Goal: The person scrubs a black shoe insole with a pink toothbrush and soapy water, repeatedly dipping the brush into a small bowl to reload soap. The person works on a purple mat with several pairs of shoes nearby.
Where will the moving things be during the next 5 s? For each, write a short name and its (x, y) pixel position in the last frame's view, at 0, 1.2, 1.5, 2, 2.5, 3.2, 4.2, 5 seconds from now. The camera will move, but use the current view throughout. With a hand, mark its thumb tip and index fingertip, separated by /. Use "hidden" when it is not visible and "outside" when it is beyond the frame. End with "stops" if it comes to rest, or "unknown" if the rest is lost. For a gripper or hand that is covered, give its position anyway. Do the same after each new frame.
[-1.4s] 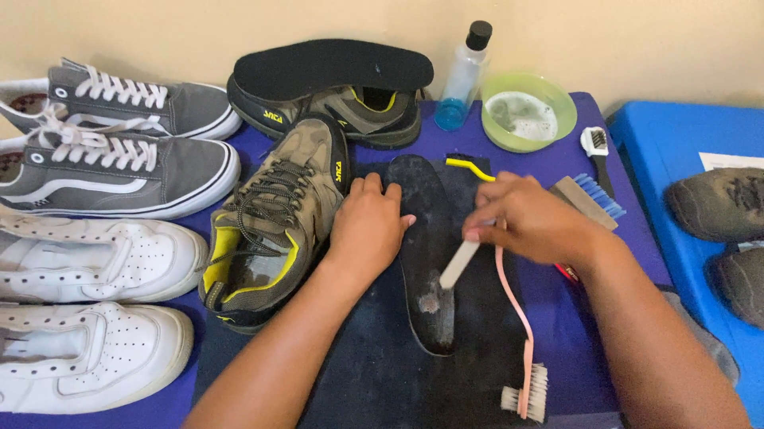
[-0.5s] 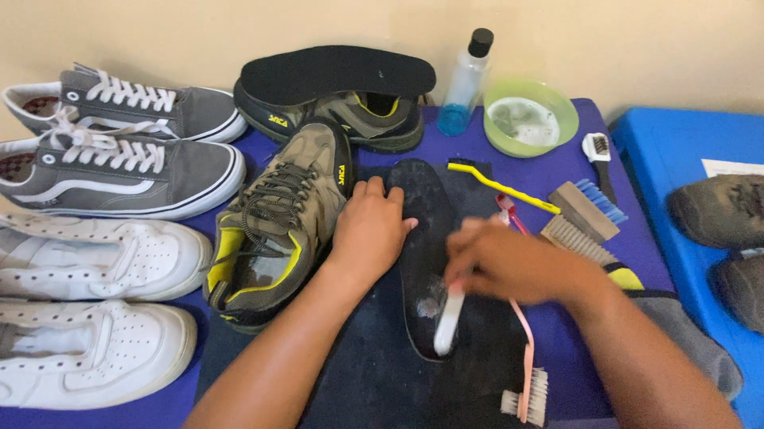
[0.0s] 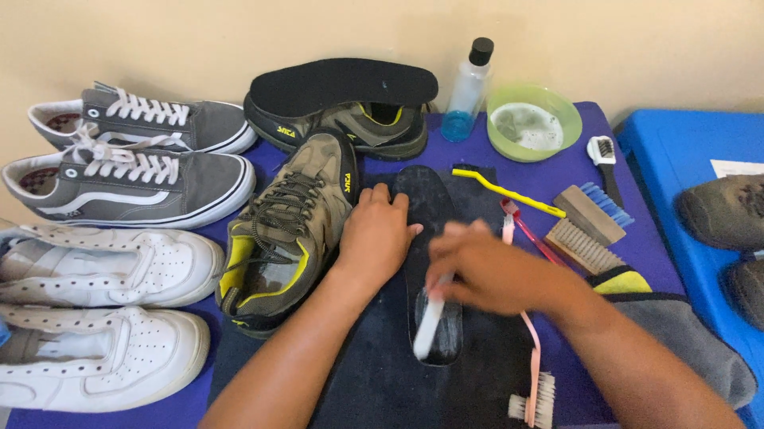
white toothbrush with dark bristles: (433, 316) (429, 305) (451, 283) (438, 299) (447, 331) (442, 296) (551, 133) (560, 127)
right hand: (436, 299)/(439, 297) (441, 284)/(443, 280) (456, 266)/(460, 266) (454, 276)/(462, 272) (451, 309)/(456, 311) (456, 271)/(458, 268) (565, 141)/(578, 141) (608, 122)/(578, 132)

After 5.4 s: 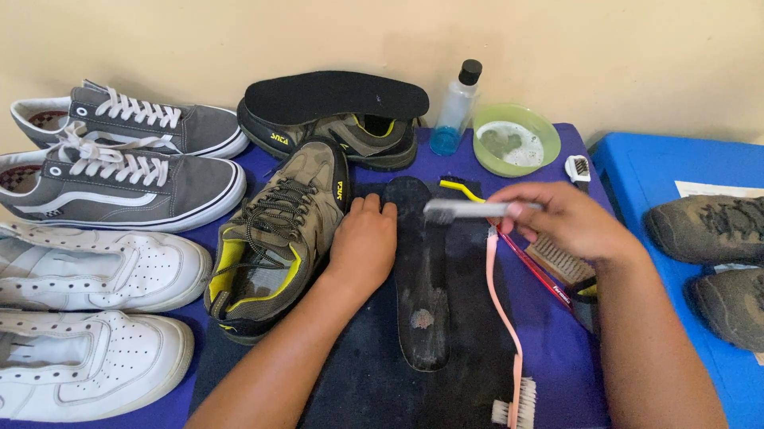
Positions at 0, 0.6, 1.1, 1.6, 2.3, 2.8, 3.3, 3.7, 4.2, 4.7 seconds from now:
white toothbrush with dark bristles: (475, 210) (440, 299) (448, 223) (450, 213) (439, 210) (438, 222) (441, 228) (449, 219) (442, 212) (440, 224)
right hand: (508, 210)/(486, 208) (444, 293)/(430, 288) (461, 223)/(455, 213) (464, 215)/(463, 216) (454, 214)/(445, 205) (454, 226)/(443, 223) (455, 231)/(446, 232) (468, 224)/(461, 226) (459, 219)/(448, 210) (455, 232)/(443, 224)

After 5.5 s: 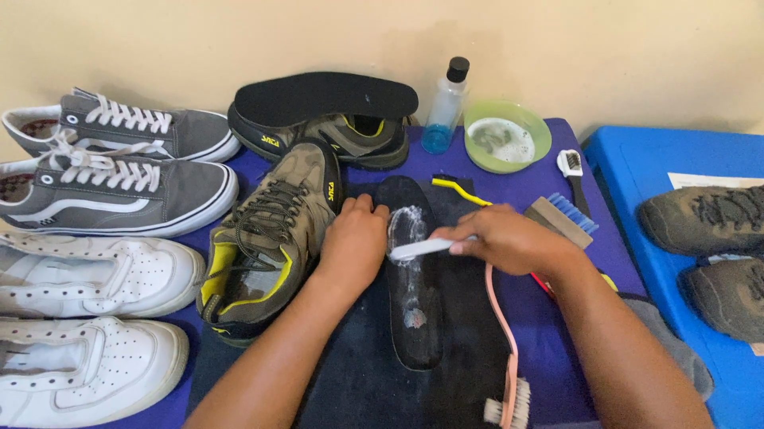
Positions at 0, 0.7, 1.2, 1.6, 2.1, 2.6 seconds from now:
white toothbrush with dark bristles: (433, 245) (460, 243) (457, 222) (456, 233) (486, 169) (491, 194)
right hand: (450, 247)/(430, 241) (477, 244)/(467, 245) (474, 224)/(457, 217) (475, 235)/(465, 233) (511, 181)/(492, 175) (512, 188)/(504, 195)

